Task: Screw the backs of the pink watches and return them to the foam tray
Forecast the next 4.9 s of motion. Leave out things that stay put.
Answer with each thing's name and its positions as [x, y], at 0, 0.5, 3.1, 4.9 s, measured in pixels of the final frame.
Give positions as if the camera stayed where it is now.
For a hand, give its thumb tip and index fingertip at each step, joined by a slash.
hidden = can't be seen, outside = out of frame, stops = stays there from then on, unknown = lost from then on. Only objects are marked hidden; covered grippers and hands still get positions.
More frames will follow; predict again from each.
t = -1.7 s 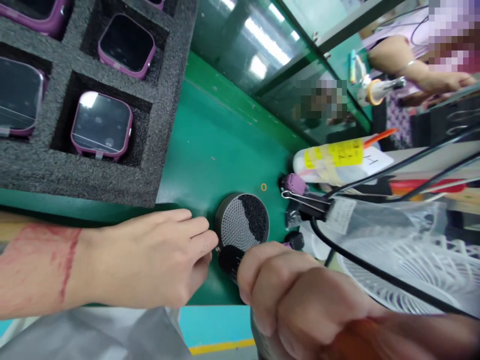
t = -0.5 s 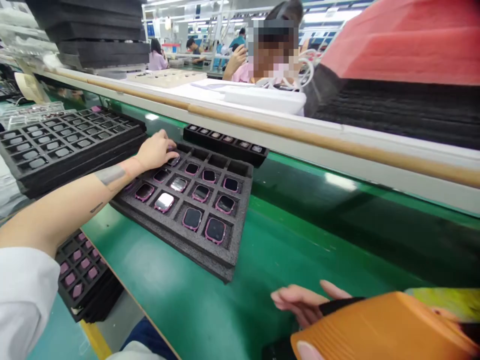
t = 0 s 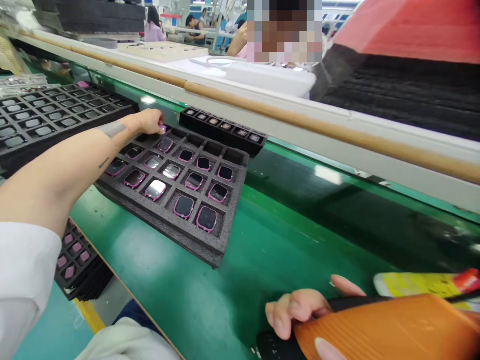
pink smartwatch: [162, 128] [250, 318] outside [258, 346]
left hand: [179, 124]/[174, 117] [239, 321]/[272, 343] outside [257, 350]/[246, 353]

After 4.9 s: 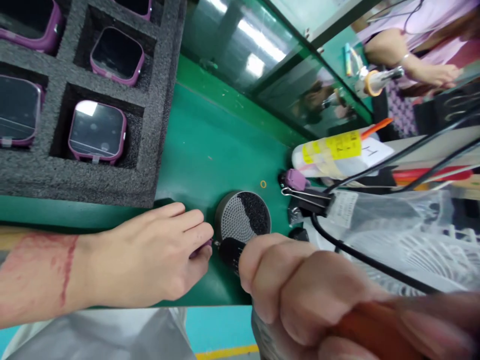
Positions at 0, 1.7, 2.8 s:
left hand: [201, 253]/[192, 255] [198, 259]/[202, 256] [190, 263]/[197, 262]

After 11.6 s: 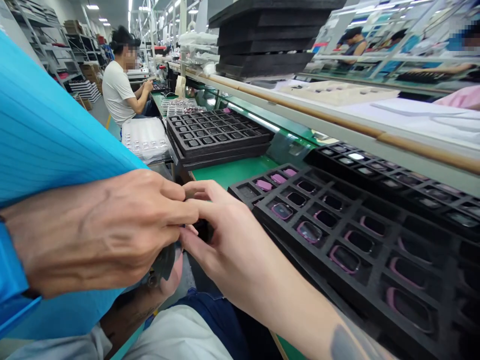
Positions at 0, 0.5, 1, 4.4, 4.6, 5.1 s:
pink smartwatch: hidden hidden hidden [421, 273] outside outside

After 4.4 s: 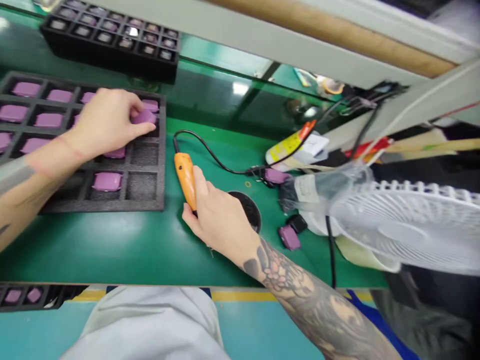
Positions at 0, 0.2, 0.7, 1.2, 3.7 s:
orange electric screwdriver: [191, 192] [256, 168] [371, 162] [270, 174] hidden
pink smartwatch: [143, 117] [165, 186] [203, 245] [207, 239] hidden
left hand: [156, 106]/[136, 115] [175, 193]/[177, 165] [217, 265]/[221, 242] [208, 242]/[216, 244] unknown
right hand: [190, 201]/[191, 168] [233, 196]/[240, 162] [317, 165]/[367, 142] [284, 180]/[296, 169] unknown

